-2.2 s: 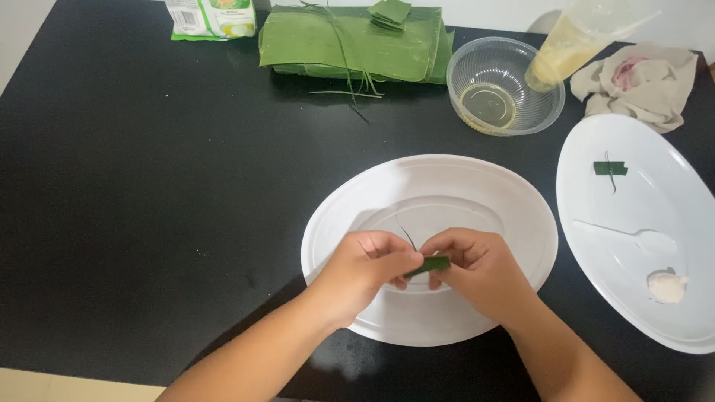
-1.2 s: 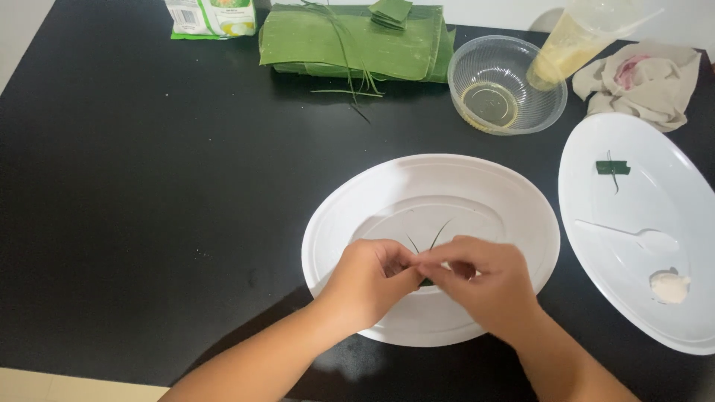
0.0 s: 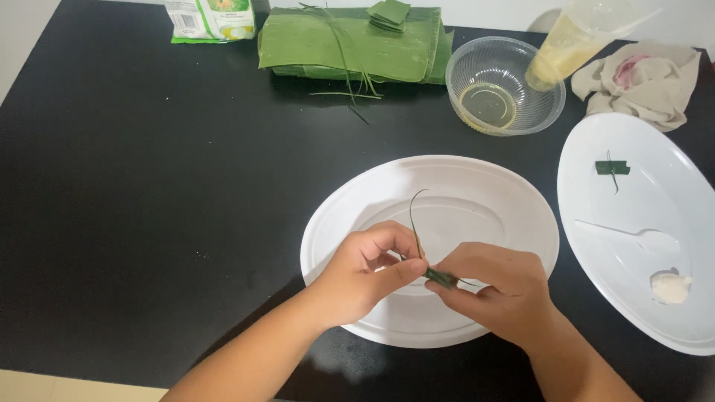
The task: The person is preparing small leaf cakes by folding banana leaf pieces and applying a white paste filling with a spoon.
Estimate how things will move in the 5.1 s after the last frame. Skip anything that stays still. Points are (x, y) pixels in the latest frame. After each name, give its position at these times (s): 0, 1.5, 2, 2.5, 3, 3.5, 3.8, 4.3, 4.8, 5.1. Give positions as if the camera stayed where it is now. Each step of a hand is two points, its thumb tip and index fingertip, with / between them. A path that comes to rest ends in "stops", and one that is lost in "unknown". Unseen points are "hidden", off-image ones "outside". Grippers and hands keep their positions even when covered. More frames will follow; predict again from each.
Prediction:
folded banana leaf packet with tie: (436, 276) (418, 241) (388, 228) (411, 248) (412, 250) (413, 255) (413, 257) (409, 241) stops
left hand: (423, 265)/(416, 269) (420, 254)/(432, 251) (387, 225)/(399, 233) (410, 246)/(409, 264) (408, 251)/(425, 234) (404, 258)/(422, 251) (403, 261)/(421, 257) (404, 258)/(421, 249) (405, 253)/(416, 245) (401, 251)/(414, 241)
right hand: (431, 281)/(435, 282) (424, 260)/(428, 254) (415, 273)/(411, 270) (430, 270)/(424, 270) (420, 268)/(409, 275) (423, 268)/(409, 275) (424, 276)/(416, 270) (427, 256)/(423, 254) (422, 259)/(429, 257) (420, 260)/(414, 245)

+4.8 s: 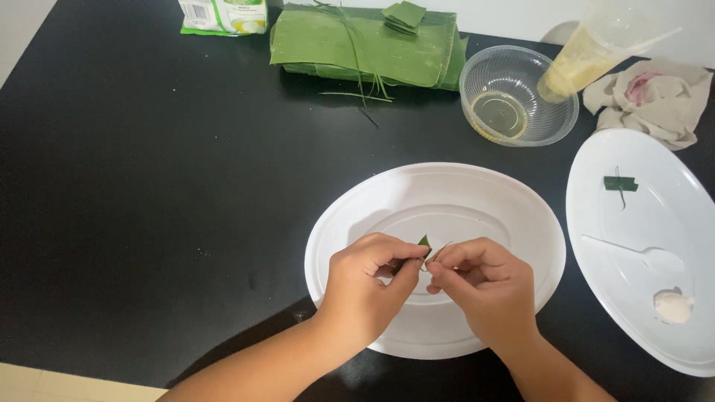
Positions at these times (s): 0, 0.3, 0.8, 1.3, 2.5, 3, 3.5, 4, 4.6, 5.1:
folded banana leaf packet with tie: (420, 249) (418, 246) (420, 246) (423, 248) (429, 241) (423, 245) (415, 240) (405, 246) (421, 261) (432, 256)
left hand: (415, 263)/(427, 256) (411, 261)/(426, 251) (413, 263)/(427, 254) (413, 260)/(428, 253) (428, 261)/(436, 259) (405, 241)/(416, 241) (384, 227)/(396, 235) (380, 226)/(392, 233) (401, 232)/(406, 214) (424, 252)/(426, 259)
right hand: (432, 269)/(439, 267) (430, 270)/(424, 255) (435, 265)/(425, 263) (434, 268)/(427, 264) (443, 265)/(442, 254) (445, 262)/(444, 251) (446, 259)/(436, 252) (430, 271)/(424, 272) (427, 263)/(421, 252) (429, 262)/(425, 262)

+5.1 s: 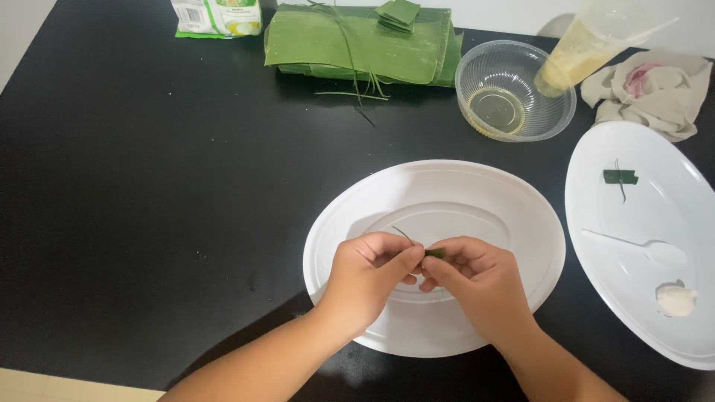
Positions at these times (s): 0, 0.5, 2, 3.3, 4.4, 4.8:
folded banana leaf packet with tie: (429, 255) (429, 254) (407, 248) (422, 253) (423, 246) (422, 244)
left hand: (420, 250)/(423, 258) (418, 252)/(421, 254) (394, 228)/(402, 233) (417, 252)/(419, 240) (408, 243)/(409, 227) (407, 239)/(406, 227)
right hand: (426, 261)/(423, 260) (426, 260)/(419, 264) (420, 264)/(417, 272) (425, 265)/(422, 257) (443, 245)/(437, 254) (452, 237)/(442, 244)

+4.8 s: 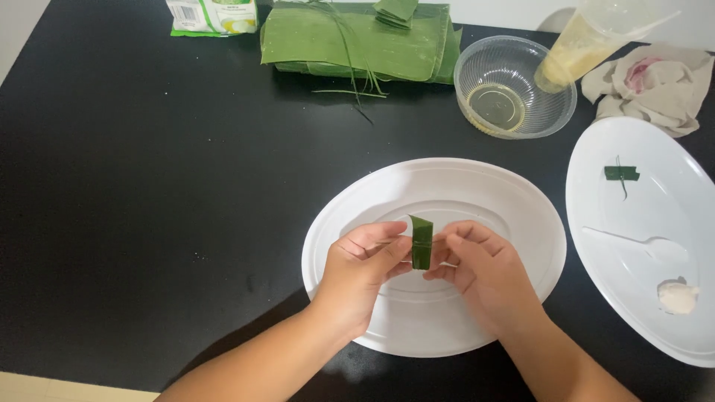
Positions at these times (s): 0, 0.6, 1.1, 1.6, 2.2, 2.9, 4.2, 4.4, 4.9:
folded banana leaf packet with tie: (421, 243) (427, 248) (428, 250) (428, 250) (428, 253) (425, 251) (421, 256) (419, 256) (424, 270)
left hand: (406, 239)/(405, 227) (411, 245)/(408, 232) (411, 248)/(410, 230) (412, 249)/(402, 238) (408, 250)/(397, 237) (411, 247)/(409, 230) (419, 257)/(409, 233) (413, 249)/(404, 226) (413, 250)/(403, 242)
right hand: (451, 236)/(442, 243) (442, 242)/(439, 254) (444, 245)/(443, 254) (442, 243)/(438, 257) (443, 245)/(441, 259) (433, 250)/(430, 258) (430, 252)/(427, 260) (428, 255)/(429, 260) (431, 259)/(432, 267)

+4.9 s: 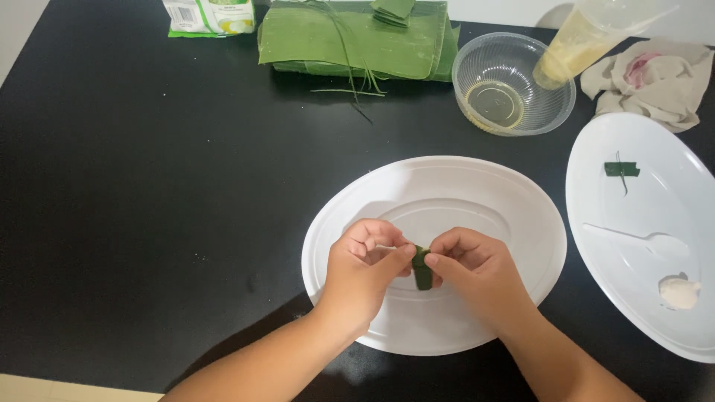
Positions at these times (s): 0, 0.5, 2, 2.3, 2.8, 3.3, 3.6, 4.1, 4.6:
folded banana leaf packet with tie: (422, 268) (430, 259) (419, 253) (418, 252) (467, 207) (675, 161) (649, 166) (648, 170) (654, 172)
left hand: (412, 248)/(401, 240) (424, 268)/(414, 245) (401, 237)/(415, 224) (407, 243)/(415, 230) (412, 242)/(411, 222) (413, 247)/(423, 239) stops
right hand: (430, 256)/(430, 265) (440, 243)/(440, 254) (430, 265)/(431, 276) (431, 259)/(433, 271) (481, 222)/(478, 226) (697, 170)/(691, 169) (663, 171)/(662, 167) (690, 169)/(658, 167) (645, 185)/(641, 163)

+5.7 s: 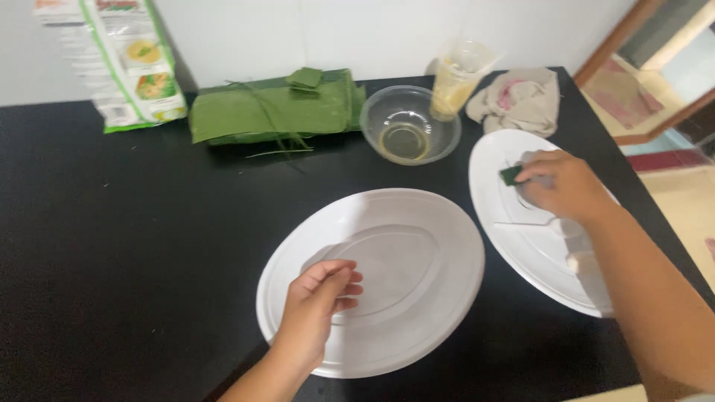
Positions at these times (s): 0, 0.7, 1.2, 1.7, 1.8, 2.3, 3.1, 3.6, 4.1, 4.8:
small square banana leaf piece: (304, 77) (304, 77) (298, 86) (290, 80) (301, 69) (327, 264) (344, 282) (346, 284) (340, 282) (334, 263)
white plastic spoon: (538, 224) (538, 224) (538, 224) (538, 224) (538, 224) (538, 224) (529, 222) (514, 114) (449, 104) (398, 233)
left hand: (344, 272)/(356, 266) (331, 274)/(340, 269) (326, 273)/(335, 274) (321, 275)/(329, 274) (315, 267)/(332, 268) (297, 261)/(330, 243) (331, 276)/(344, 261) (322, 274)/(350, 261) (312, 272)/(338, 260) (313, 263)/(325, 244)
right hand: (528, 186)/(518, 182) (314, 86)/(318, 83) (296, 98)/(301, 95) (299, 77)/(295, 91) (293, 71)/(296, 79) (338, 273)/(330, 281) (536, 231)/(526, 224) (498, 120)/(506, 119) (425, 122)/(438, 136) (384, 233)/(388, 227)

